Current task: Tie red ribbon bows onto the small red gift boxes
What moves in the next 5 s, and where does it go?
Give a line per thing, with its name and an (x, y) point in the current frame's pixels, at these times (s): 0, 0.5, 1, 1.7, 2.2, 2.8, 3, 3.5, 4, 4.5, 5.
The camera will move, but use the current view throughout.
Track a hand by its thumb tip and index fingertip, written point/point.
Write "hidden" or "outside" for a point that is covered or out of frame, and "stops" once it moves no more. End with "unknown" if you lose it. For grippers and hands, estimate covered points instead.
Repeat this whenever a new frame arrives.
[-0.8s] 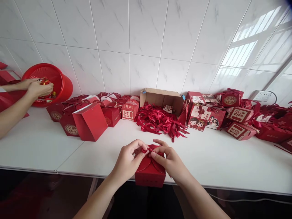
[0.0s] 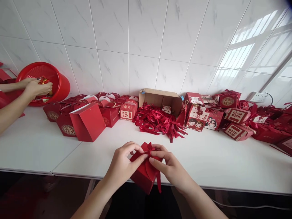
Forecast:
red satin ribbon bow: (150, 153) (149, 156) (148, 157) (148, 158) (147, 159) (147, 162) (147, 161) (147, 159) stops
left hand: (144, 153)/(143, 155) (144, 154)/(143, 158) (145, 154)/(144, 158) (140, 147)/(143, 152) (143, 151)/(143, 155) (143, 156)/(139, 158) (144, 154)/(139, 156) (146, 154)/(138, 156) (150, 152)/(137, 156) (151, 157)/(147, 160) (152, 155)/(146, 160)
right hand: (149, 157)/(144, 157) (156, 162)/(144, 157) (156, 146)/(154, 142) (154, 164)/(143, 164) (154, 165)/(141, 164) (152, 167)/(140, 167) (152, 166)/(140, 167) (155, 162)/(142, 167) (157, 151)/(159, 146) (158, 147)/(160, 143) (155, 149)/(159, 153)

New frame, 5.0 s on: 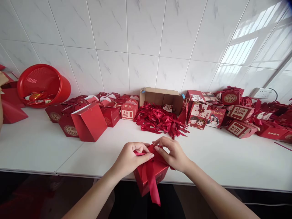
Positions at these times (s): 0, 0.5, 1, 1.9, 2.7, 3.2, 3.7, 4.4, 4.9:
small red gift box: (151, 171) (152, 172) (230, 131) stops
red satin ribbon bow: (151, 156) (151, 154) (235, 123) stops
tall red gift box with window: (90, 122) (90, 122) (90, 122) (90, 122) (100, 124) (156, 144) (142, 143) (143, 129) (143, 130)
left hand: (154, 154)/(148, 159) (153, 156)/(137, 157) (139, 144)/(138, 145) unknown
right hand: (157, 147)/(160, 151) (159, 146)/(164, 152) (178, 181)/(160, 144) (189, 158)/(195, 151) (189, 159)/(196, 152) (156, 164)/(165, 142) (157, 126)/(152, 125) (167, 111)/(169, 111) (167, 108)/(168, 109)

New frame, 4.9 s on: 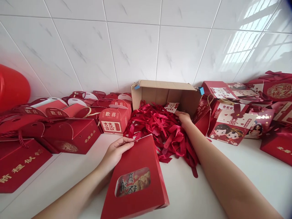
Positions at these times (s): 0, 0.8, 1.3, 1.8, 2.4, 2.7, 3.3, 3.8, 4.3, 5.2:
tall red gift box with window: (136, 178) (141, 183) (141, 194) (146, 211) outside outside outside outside outside (136, 190)
white wedding couple card: (172, 108) (167, 109) (171, 98) (166, 139) (164, 150) (155, 163) (155, 163) (158, 175) (148, 191) (142, 170)
left hand: (134, 143)/(132, 141) (136, 148)/(136, 146) (140, 157)/(142, 155) (142, 165)/(142, 154) (145, 171)/(144, 153) (142, 169)/(142, 155) (142, 176)/(151, 173) (140, 175)/(144, 174) (140, 163)/(143, 151) (127, 149)/(130, 150)
right hand: (174, 111)/(175, 110) (170, 114)/(171, 104) (177, 107)/(174, 103) (175, 137)/(180, 123) (174, 154)/(174, 152) (169, 172)/(167, 171) (171, 173)/(167, 174) (170, 189)/(161, 181) (163, 180)/(159, 172) (147, 158)/(154, 151)

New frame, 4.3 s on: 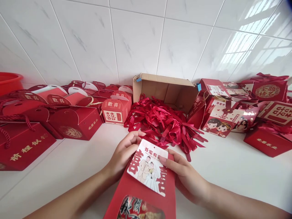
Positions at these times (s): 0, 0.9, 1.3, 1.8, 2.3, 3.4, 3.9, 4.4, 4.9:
tall red gift box with window: (144, 187) (143, 158) (144, 158) (144, 160) (141, 163) (138, 164) (138, 164) (140, 166) (139, 169)
white wedding couple card: (149, 167) (146, 147) (147, 147) (144, 151) (139, 155) (132, 155) (131, 155) (132, 157) (131, 160)
pile of red ribbons: (161, 122) (161, 122) (161, 122) (161, 122) (161, 122) (162, 120) (160, 119) (157, 119) (155, 120)
left hand: (142, 146)/(144, 137) (133, 130)/(135, 132) (131, 130)/(135, 131) (139, 142)/(140, 140) (138, 145)/(135, 149) (129, 141)/(129, 151) (131, 140)/(130, 146) (132, 140)/(130, 148) (126, 147)/(126, 151)
right hand: (162, 158)/(158, 153) (150, 138)/(156, 134) (147, 140)/(155, 135) (148, 145)/(157, 138) (186, 115)/(173, 117) (182, 108)/(183, 107) (160, 124)/(162, 122) unknown

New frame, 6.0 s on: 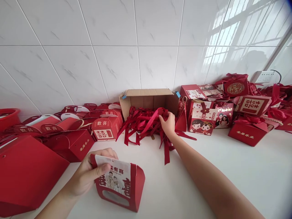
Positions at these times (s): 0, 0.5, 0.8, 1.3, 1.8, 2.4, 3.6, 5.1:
tall red gift box with window: (120, 183) (119, 183) (121, 183) (119, 184) (119, 185) (119, 184) (120, 183) (117, 200)
white wedding couple card: (114, 176) (113, 176) (114, 176) (113, 176) (114, 176) (113, 176) (113, 175) (116, 190)
pile of red ribbons: (149, 123) (148, 125) (151, 126) (152, 122) (152, 122) (151, 123) (129, 138) (129, 138)
left hand: (108, 164)/(107, 169) (108, 165)/(106, 170) (108, 164)/(107, 170) (108, 164)/(108, 169) (109, 166)/(107, 171) (109, 165)/(107, 170) (110, 163)/(108, 169) (115, 179)/(117, 175)
right hand: (161, 115)/(165, 112) (162, 106)/(164, 103) (127, 149)/(123, 142) (154, 125)/(150, 121) (160, 118)/(156, 120) (151, 130)/(151, 122) (128, 139)/(126, 141) (138, 146)/(143, 142)

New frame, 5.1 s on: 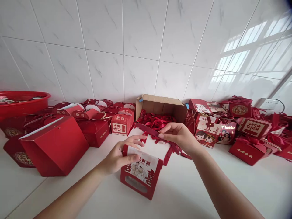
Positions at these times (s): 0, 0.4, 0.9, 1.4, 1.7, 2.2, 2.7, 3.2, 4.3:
tall red gift box with window: (141, 173) (141, 174) (146, 185) (146, 190) (145, 191) (146, 190) (146, 189) (145, 189) (145, 184)
white wedding couple card: (141, 166) (141, 167) (146, 180) (148, 186) (147, 187) (147, 187) (147, 186) (147, 185) (148, 178)
dark red handle strap: (156, 134) (149, 140) (139, 143) (137, 147) (136, 149) (136, 150) (138, 143) (141, 145) (152, 147)
left hand: (140, 158)/(141, 156) (140, 158)/(141, 157) (143, 172)/(144, 169) (144, 178)/(146, 174) (144, 179)/(146, 175) (144, 179)/(146, 174) (144, 179)/(146, 175) (146, 177)/(147, 174) (149, 170)/(147, 167)
right hand: (160, 137)/(162, 136) (151, 143)/(148, 148) (145, 141)/(145, 137) (138, 146)/(139, 142) (138, 148)/(138, 143) (137, 149)/(135, 146) (138, 149)/(132, 150) (144, 148)/(141, 141) (150, 140)/(148, 141)

